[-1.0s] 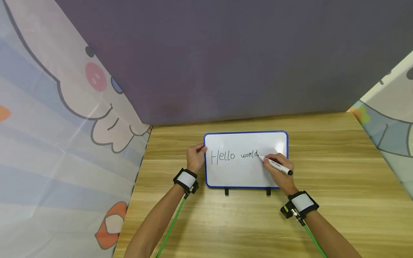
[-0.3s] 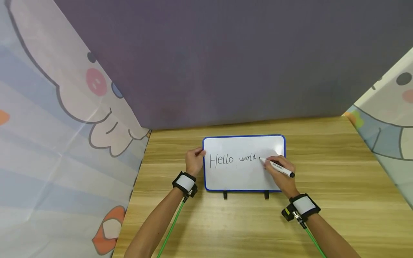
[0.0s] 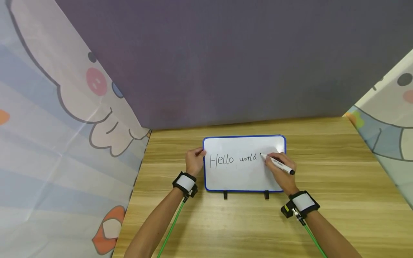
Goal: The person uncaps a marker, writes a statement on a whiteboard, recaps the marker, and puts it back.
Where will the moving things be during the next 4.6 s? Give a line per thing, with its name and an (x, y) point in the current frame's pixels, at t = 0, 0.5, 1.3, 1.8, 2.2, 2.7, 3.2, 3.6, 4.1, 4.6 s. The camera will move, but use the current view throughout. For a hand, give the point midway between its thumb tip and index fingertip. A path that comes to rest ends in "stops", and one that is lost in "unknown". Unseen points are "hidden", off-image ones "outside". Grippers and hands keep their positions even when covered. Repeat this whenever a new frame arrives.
white marker pen: (278, 163) (278, 164) (278, 170) (277, 170) (277, 170) (285, 170) (286, 170) (285, 171) (272, 162) (258, 159)
black marker cap: hidden hidden hidden hidden hidden (192, 174) (191, 170) (192, 170) (198, 150) (224, 152)
left hand: (204, 150) (204, 150) (204, 151) (204, 151) (204, 150) (199, 152) (190, 172) (189, 174) (197, 150) (225, 152)
right hand: (270, 159) (269, 158) (269, 165) (269, 167) (268, 167) (275, 165) (277, 165) (276, 166) (261, 158) (244, 156)

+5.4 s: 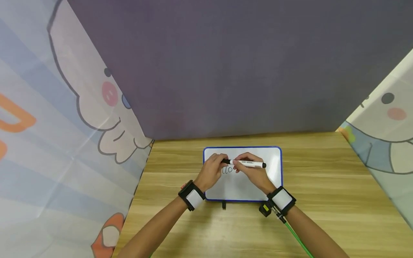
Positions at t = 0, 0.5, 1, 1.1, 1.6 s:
right hand: (235, 164) (237, 162) (238, 161) (238, 161) (245, 159)

